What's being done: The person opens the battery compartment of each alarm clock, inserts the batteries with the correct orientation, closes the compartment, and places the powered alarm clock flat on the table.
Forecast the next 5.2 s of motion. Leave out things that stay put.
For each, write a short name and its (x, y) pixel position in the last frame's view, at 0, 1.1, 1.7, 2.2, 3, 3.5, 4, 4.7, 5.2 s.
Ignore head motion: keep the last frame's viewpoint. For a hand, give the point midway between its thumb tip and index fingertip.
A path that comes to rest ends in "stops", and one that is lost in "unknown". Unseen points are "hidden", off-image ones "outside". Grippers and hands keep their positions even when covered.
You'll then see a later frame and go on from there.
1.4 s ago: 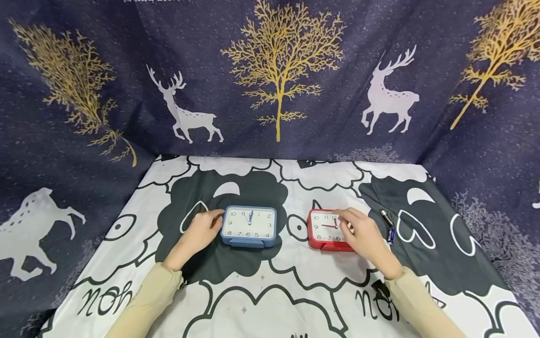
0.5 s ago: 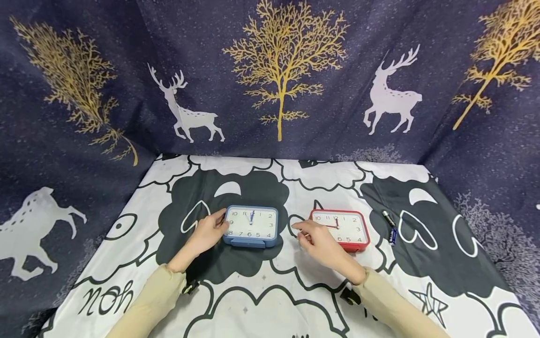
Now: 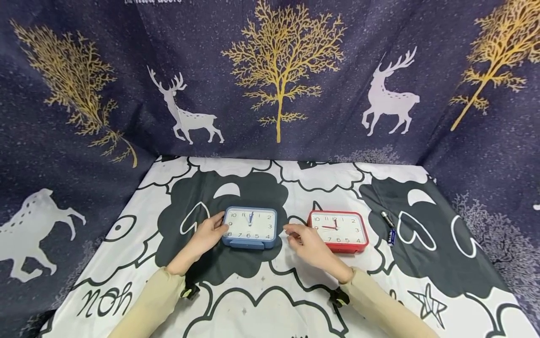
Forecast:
right hand: (285, 233) (274, 226) stops

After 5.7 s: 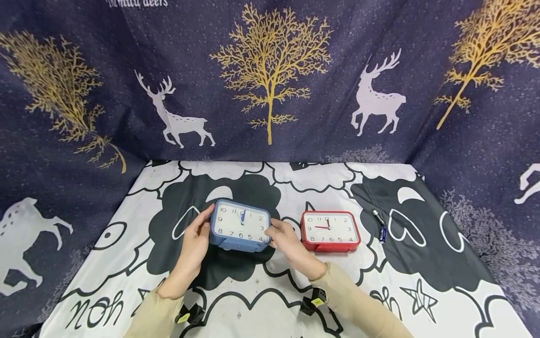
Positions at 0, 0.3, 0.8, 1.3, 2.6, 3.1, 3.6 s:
left hand: (209, 215) (207, 211) (209, 210) (219, 212) (233, 219) (236, 225) (231, 226)
right hand: (263, 227) (265, 226) (267, 221) (265, 218) (264, 217) (262, 217) (260, 215)

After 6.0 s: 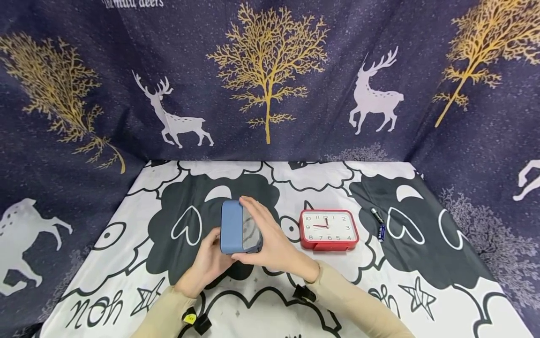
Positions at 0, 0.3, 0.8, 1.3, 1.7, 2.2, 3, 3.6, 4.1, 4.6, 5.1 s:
left hand: (231, 229) (233, 225) (229, 231) (223, 232) (221, 231) (217, 233) (215, 231) (215, 234) (215, 232) stops
right hand: (234, 229) (239, 228) (246, 223) (251, 225) (254, 227) (256, 226) (258, 227) (262, 229) (263, 226) (264, 228) (267, 227)

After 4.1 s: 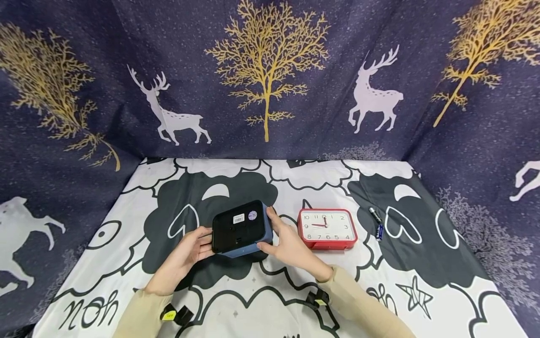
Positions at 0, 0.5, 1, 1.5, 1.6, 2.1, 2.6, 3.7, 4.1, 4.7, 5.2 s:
left hand: (213, 231) (212, 228) (214, 228) (215, 226) (216, 226) (217, 226) (217, 229) (219, 228) (218, 224) (222, 223) (224, 225)
right hand: (262, 225) (262, 227) (266, 226) (267, 226) (268, 227) (267, 227) (264, 230) (268, 232) (268, 231) (258, 237) (248, 241)

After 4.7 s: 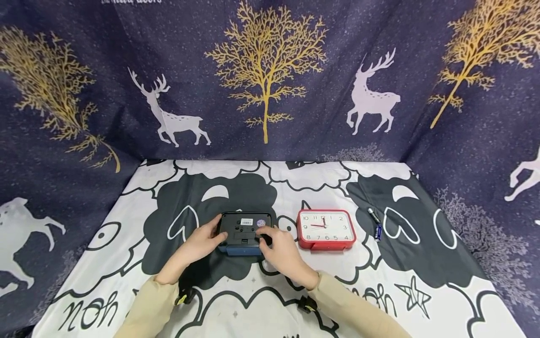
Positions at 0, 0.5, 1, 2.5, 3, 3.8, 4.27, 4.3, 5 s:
left hand: (221, 224) (224, 226) (235, 226) (242, 230) stops
right hand: (257, 237) (248, 241) (244, 240) (241, 234) (243, 234) (242, 239) stops

